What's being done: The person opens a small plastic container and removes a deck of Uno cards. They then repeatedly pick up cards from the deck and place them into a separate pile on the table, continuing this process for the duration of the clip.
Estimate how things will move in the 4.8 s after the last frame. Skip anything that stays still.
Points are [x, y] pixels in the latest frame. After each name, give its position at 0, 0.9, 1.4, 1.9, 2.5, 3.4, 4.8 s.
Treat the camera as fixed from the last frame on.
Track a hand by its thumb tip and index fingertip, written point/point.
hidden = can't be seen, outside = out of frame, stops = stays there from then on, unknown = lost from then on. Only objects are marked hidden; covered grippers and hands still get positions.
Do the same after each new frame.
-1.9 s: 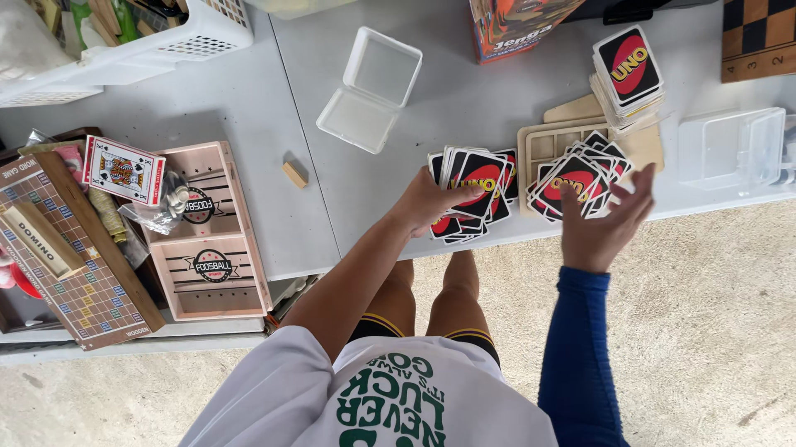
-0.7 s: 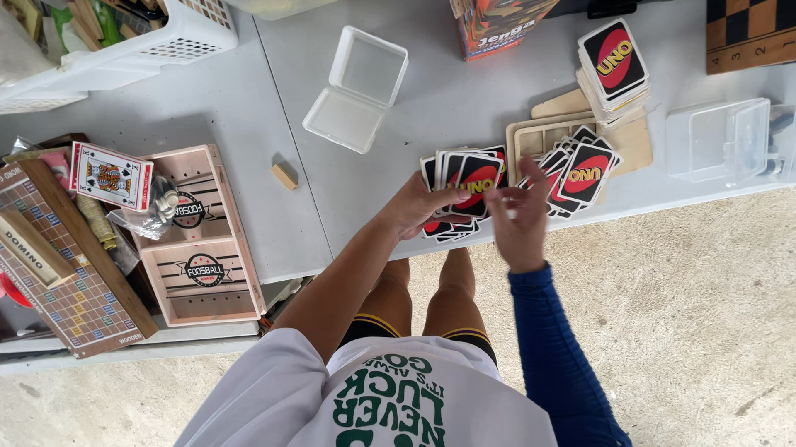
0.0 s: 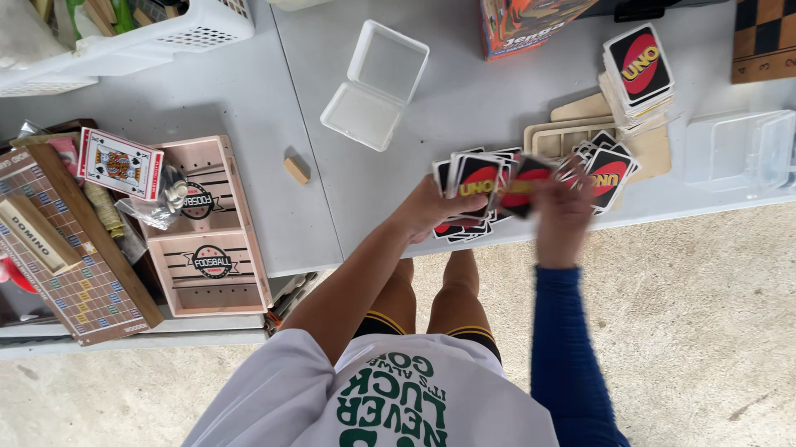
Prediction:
small stack of Uno cards: [471, 183] [463, 171] [456, 183] [446, 175] [441, 176] [529, 170] [459, 160]
left hand: [481, 200]/[481, 186] [468, 176]/[470, 166] [472, 197]/[469, 185] [457, 188]/[458, 180] [449, 181]/[453, 173] [543, 183]/[529, 175] [474, 153]/[474, 157]
right hand: [538, 183]/[575, 153] [529, 180]/[558, 152] [496, 192]/[524, 154] [495, 180]/[519, 149] [492, 198]/[529, 168] [565, 181]/[622, 146] [529, 190]/[567, 152]

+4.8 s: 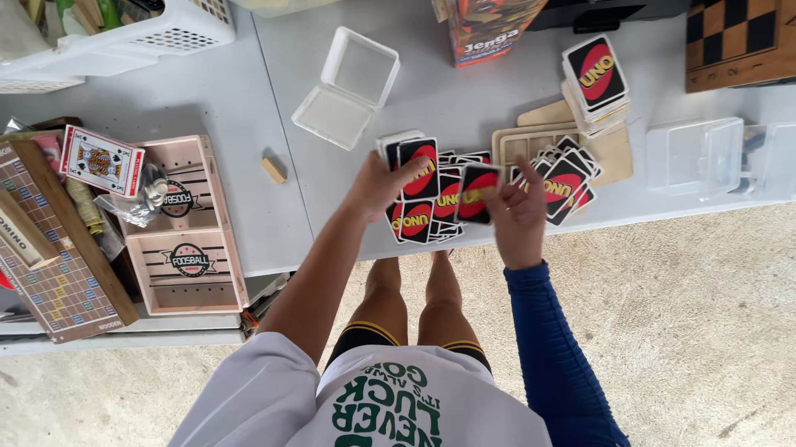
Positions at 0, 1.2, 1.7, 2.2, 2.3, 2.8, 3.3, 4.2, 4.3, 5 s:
small stack of Uno cards: [413, 166] [451, 186] [470, 174] [423, 166] [426, 173] [441, 178] [459, 181] [449, 183] [451, 180] [460, 188]
left hand: [426, 160]/[429, 163] [462, 176]/[458, 181] [477, 159]/[472, 173] [434, 158]/[436, 162] [443, 170]/[443, 170] [461, 170]/[455, 183] [470, 168]/[462, 177] [459, 164]/[466, 182] [460, 168]/[464, 180] [466, 170]/[468, 174]
right hand: [481, 196]/[517, 159] [505, 184]/[546, 150] [557, 179]/[627, 157] [460, 203]/[498, 169] [458, 190]/[487, 159] [479, 189]/[505, 162] [514, 189]/[549, 160] [548, 181]/[584, 158] [566, 183]/[622, 163] [510, 195]/[543, 163]

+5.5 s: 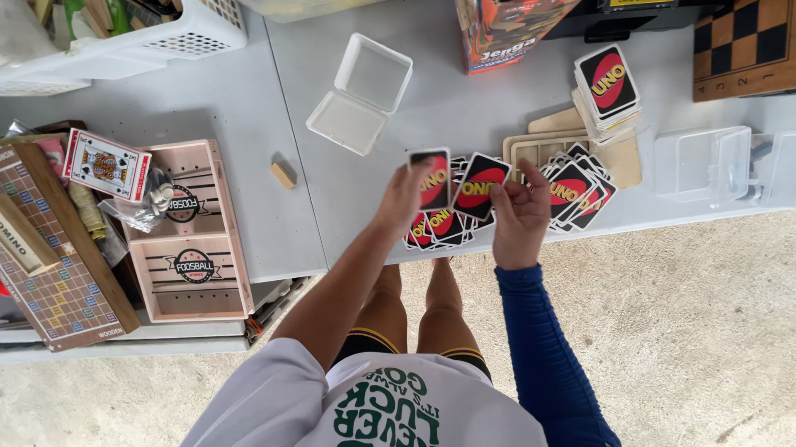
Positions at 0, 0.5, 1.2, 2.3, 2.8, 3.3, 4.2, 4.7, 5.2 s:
small stack of Uno cards: [430, 179] [460, 190] hidden hidden hidden hidden hidden hidden hidden
thick deck of Uno cards: [607, 86] [607, 86] [607, 86] [577, 68] [572, 99] [417, 167] [331, 222] [385, 215] [379, 177]
single Uno card: hidden hidden hidden hidden hidden hidden hidden [529, 212] [551, 195]
left hand: [439, 161]/[447, 175] [471, 181]/[478, 192] [518, 155]/[514, 151] [546, 51]/[567, 70] [477, 101]/[496, 94] [411, 160]/[437, 155] [352, 226]/[373, 202] [389, 230]/[412, 201] [377, 192]/[395, 162]
right hand: [490, 190]/[513, 163] [545, 186]/[568, 167] [620, 156]/[657, 136] [562, 89]/[590, 62] [565, 114]/[556, 93] [431, 180]/[448, 145] [386, 210]/[391, 205] [533, 206]/[536, 194] [601, 207]/[621, 182]

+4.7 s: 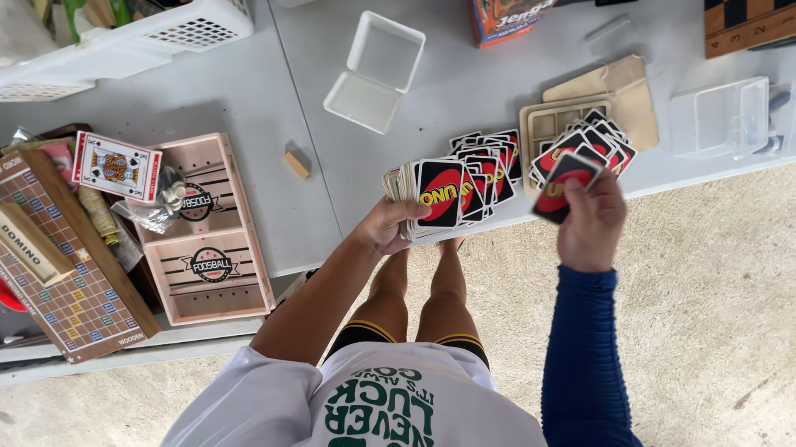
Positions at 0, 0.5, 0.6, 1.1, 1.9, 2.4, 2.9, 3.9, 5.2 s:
thick deck of Uno cards: [430, 194] [419, 156] [425, 159] [464, 180] [465, 183] [432, 174] [445, 180] [445, 183] [470, 182]
wooden compartment tray: [568, 142] [568, 142] [568, 142] [576, 141] [625, 103] stops
flat wooden board: [612, 97] [612, 97] [612, 97] [621, 95] [665, 56] stops
loose pile of Uno cards: [585, 150] [585, 150] [585, 150] [592, 149] [645, 111] stops
single Uno card: [566, 187] [587, 169] [587, 169] hidden hidden hidden hidden hidden hidden
left hand: [427, 212]/[446, 183] [414, 174]/[426, 145] [418, 176]/[432, 148] [456, 197]/[468, 173] [458, 202]/[472, 178] [426, 184]/[442, 168] [437, 193]/[453, 169] [441, 195]/[452, 174] [461, 194]/[478, 172]
right hand: [575, 178]/[577, 167] [643, 176]/[662, 150] [629, 172]/[661, 147] [529, 167]/[639, 146] [497, 186]/[536, 147] [493, 185]/[518, 156] [491, 183]/[503, 164] [494, 186]/[530, 151] [591, 167]/[592, 161]

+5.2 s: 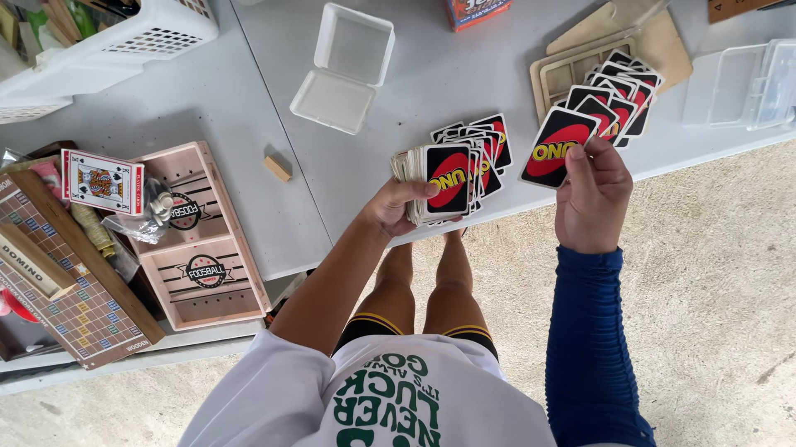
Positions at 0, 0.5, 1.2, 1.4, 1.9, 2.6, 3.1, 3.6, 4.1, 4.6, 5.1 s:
thick deck of Uno cards: [439, 181] [419, 169] [422, 178] [417, 179] [443, 181] [480, 183] [469, 183] [429, 182] [425, 180] [448, 179] [440, 176]
single Uno card: hidden hidden [484, 160] [466, 172] hidden hidden hidden hidden hidden hidden hidden
left hand: [435, 190]/[457, 163] [415, 179]/[433, 152] [419, 188]/[436, 161] [417, 189]/[432, 163] [442, 190]/[459, 164] [479, 193]/[495, 168] [469, 193]/[485, 171] [444, 186]/[454, 162] [436, 185]/[445, 165] [440, 187]/[458, 169] [433, 180]/[446, 160]
right hand: [575, 154]/[577, 147] [549, 165]/[555, 163] [483, 163]/[489, 150] [467, 177]/[493, 149] [547, 152]/[585, 126] [539, 171]/[547, 162] [519, 173]/[525, 167] [471, 175]/[481, 165] [458, 178]/[464, 171] [503, 179]/[532, 146] [474, 186]/[498, 158]

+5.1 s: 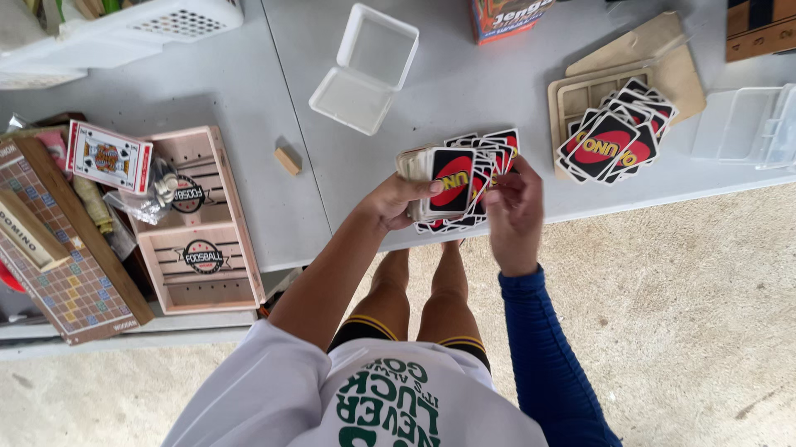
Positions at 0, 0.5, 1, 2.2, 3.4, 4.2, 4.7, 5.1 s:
thick deck of Uno cards: [444, 181] [432, 170] [430, 172] [495, 174] [436, 160] [472, 170] [486, 178] [485, 174]
left hand: [438, 186]/[451, 166] [432, 173]/[447, 152] [418, 181]/[440, 157] [477, 180]/[491, 177] [429, 167]/[443, 140] [464, 177]/[475, 145] [477, 184]/[490, 166] [479, 182]/[494, 159]
right hand: [479, 194]/[503, 167] [517, 183]/[521, 178] [490, 194]/[516, 174] [550, 171]/[566, 151] [477, 186]/[496, 164] [582, 169]/[575, 161] [545, 169]/[548, 168] [592, 160]/[595, 149]

